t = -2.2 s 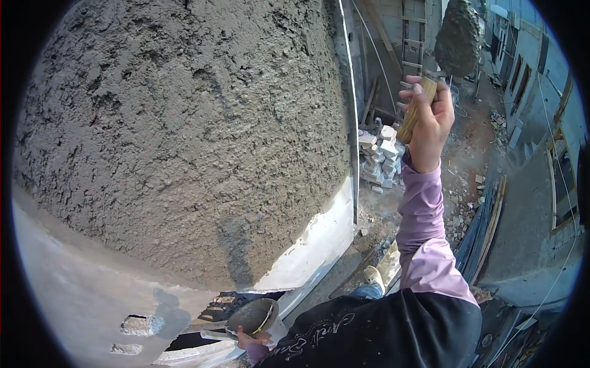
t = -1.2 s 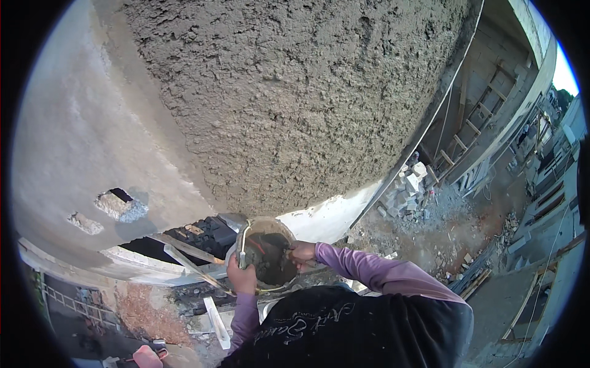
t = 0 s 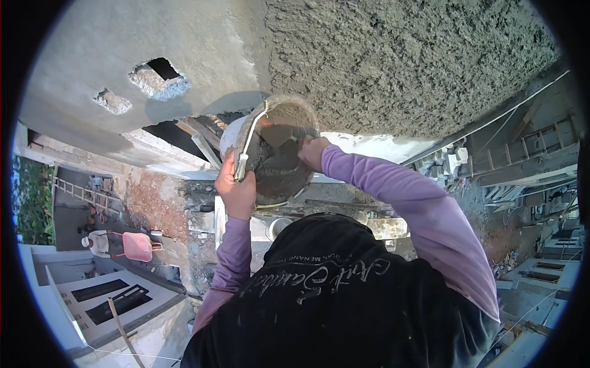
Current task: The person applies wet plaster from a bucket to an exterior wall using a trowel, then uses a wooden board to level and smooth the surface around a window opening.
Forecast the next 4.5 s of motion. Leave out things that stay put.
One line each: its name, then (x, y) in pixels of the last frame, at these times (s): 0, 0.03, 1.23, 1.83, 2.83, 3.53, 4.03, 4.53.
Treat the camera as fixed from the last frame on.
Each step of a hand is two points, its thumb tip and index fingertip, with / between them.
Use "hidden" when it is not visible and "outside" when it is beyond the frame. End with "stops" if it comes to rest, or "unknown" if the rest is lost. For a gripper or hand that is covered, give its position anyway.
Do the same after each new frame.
wooden-handled trowel: (297, 141) (297, 149) (308, 172) (504, 127) hidden (359, 146) (332, 162) (352, 149)
mortar-coated plaster bucket: (274, 150) (275, 150) (309, 146) (256, 176) (333, 164) (340, 156) (333, 148) (329, 146)
left hand: (251, 168)/(244, 145) (251, 169)/(243, 147) (277, 167)/(276, 143) (236, 174)/(231, 162) (306, 171)/(308, 151) (314, 158)/(319, 138) (302, 163)/(305, 144) (296, 161)/(298, 143)
right hand: (304, 151)/(303, 143) (306, 158)/(305, 150) (316, 166)/(305, 176) (491, 143)/(488, 124) (324, 170)/(325, 171) (356, 177)/(359, 165) (337, 182)/(335, 173) (351, 163)/(349, 167)

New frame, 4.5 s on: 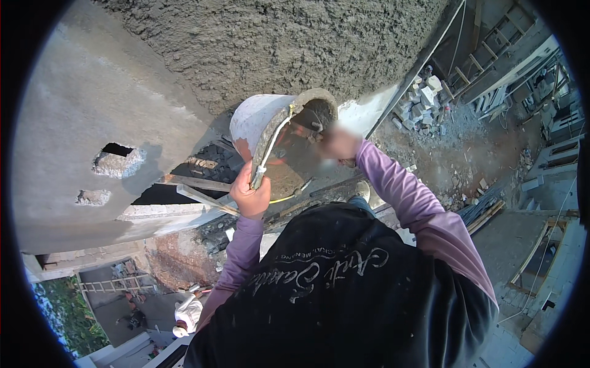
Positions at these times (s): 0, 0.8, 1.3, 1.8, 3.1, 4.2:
wooden-handled trowel: (311, 134) (362, 79) (501, 4) (377, 173) (408, 170) (310, 222)
mortar-coated plaster bucket: (283, 144) (257, 178) (237, 204) (274, 180) hidden hidden
left hand: (260, 174)/(253, 156) (235, 194)/(223, 182) (222, 215)/(209, 208) (259, 182)/(252, 172) (186, 229)/(184, 228) (303, 240)/(304, 240)
right hand: (316, 149)/(317, 152) (374, 104)/(350, 90) outside (374, 189)/(376, 185) (398, 184)/(397, 179) (315, 221)/(319, 221)

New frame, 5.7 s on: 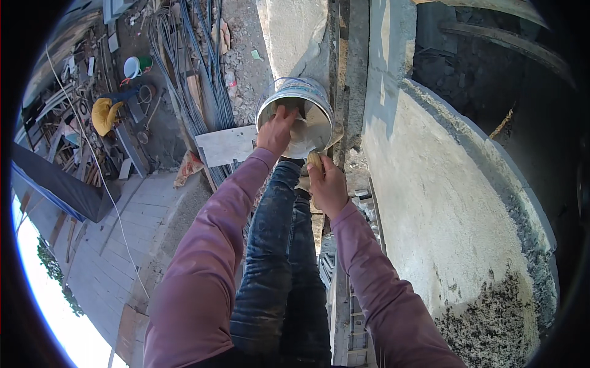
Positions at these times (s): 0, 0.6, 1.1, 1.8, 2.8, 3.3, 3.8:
wooden-handled trowel: (313, 154) (288, 132) (281, 132) (286, 128) (316, 123) (285, 25) hidden
white water pail with blue handle: (296, 116) (296, 116) (296, 116) (296, 116) (306, 111) (278, 23) (314, 32)
small cream plastic scoop cup: (296, 127) (241, 136) (228, 150) (247, 134) (291, 96) (261, 10) hidden
left hand: (284, 128)/(296, 111) (264, 154)/(281, 133) (253, 167)/(271, 147) (265, 164)/(281, 142) (293, 132)/(274, 123) (258, 39)/(245, 28) outside
right hand: (311, 164)/(313, 159) (285, 136)/(280, 138) (274, 135)/(271, 130) (292, 146)/(294, 139) (344, 208)/(349, 200) (331, 239)/(333, 234) (336, 259)/(337, 253)

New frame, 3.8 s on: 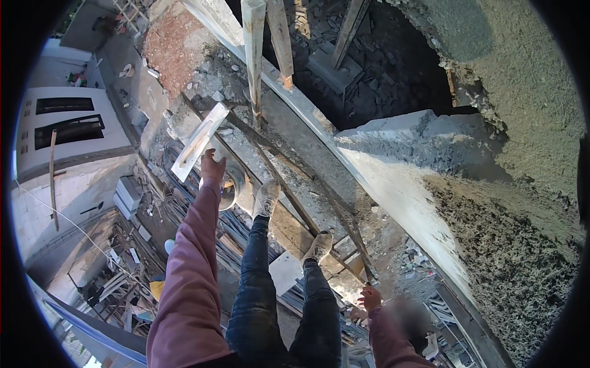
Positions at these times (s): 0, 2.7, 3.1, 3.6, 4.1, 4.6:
long wooden screed board: (254, 55) (215, 177) (233, 162) (275, 206) (340, 234) (313, 149)
right hand: (363, 289)/(362, 285) (274, 179)/(266, 172) (275, 174)/(267, 169) (315, 248)/(306, 220) (389, 271)/(388, 248) (407, 244)/(406, 233)

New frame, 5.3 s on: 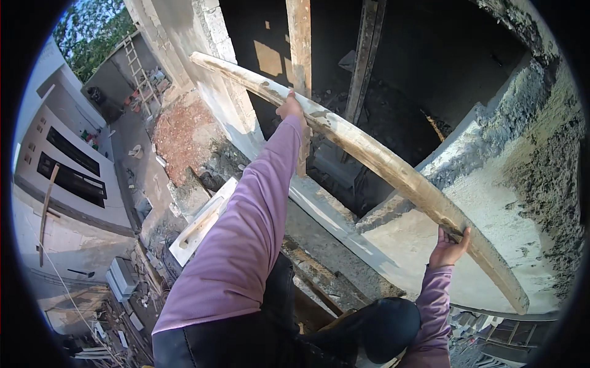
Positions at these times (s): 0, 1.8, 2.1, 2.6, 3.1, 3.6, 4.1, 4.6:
long wooden screed board: (373, 155) (465, 178) (469, 179) (446, 157) (447, 177) (466, 146) (430, 189) (480, 135)
left hand: (290, 90)/(283, 104) (284, 74)/(289, 78) (294, 72)/(299, 78) (277, 78)/(281, 83) (292, 84)/(294, 89) (286, 71)/(291, 76) (287, 94)/(290, 97) (290, 58)/(299, 61)
right hand: (470, 227)/(462, 220) (520, 216)/(509, 224) (531, 214)/(520, 230) (520, 206)/(510, 221) (511, 215)/(506, 231) (534, 193)/(529, 220) (483, 218)/(480, 231) (561, 185)/(553, 207)

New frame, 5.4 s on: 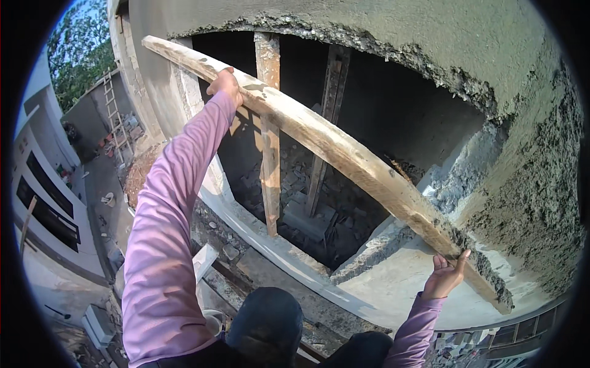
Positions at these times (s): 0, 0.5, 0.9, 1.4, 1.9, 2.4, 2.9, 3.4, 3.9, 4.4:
long wooden screed board: (341, 150) (366, 177) (416, 137) (431, 117) (393, 182) (467, 89) (454, 91) (408, 42) (382, 33) (472, 98)
left hand: (241, 68)/(231, 80) (222, 53)/(231, 59) (226, 28)/(232, 31) (228, 19)/(234, 25) (234, 48)/(235, 58) (228, 20)/(235, 20) (225, 15)/(228, 16) outside/(249, 16) (243, 15)/(214, 18) (278, 9)/(286, 9)
right hand: (471, 251)/(460, 246) (446, 235)/(440, 242) (517, 202)/(496, 229) (533, 201)/(518, 203) (471, 237)/(459, 236) (563, 164)/(551, 177) (484, 286)/(493, 284) (540, 148)/(551, 123) (540, 147)/(547, 115) (536, 187)/(552, 166)

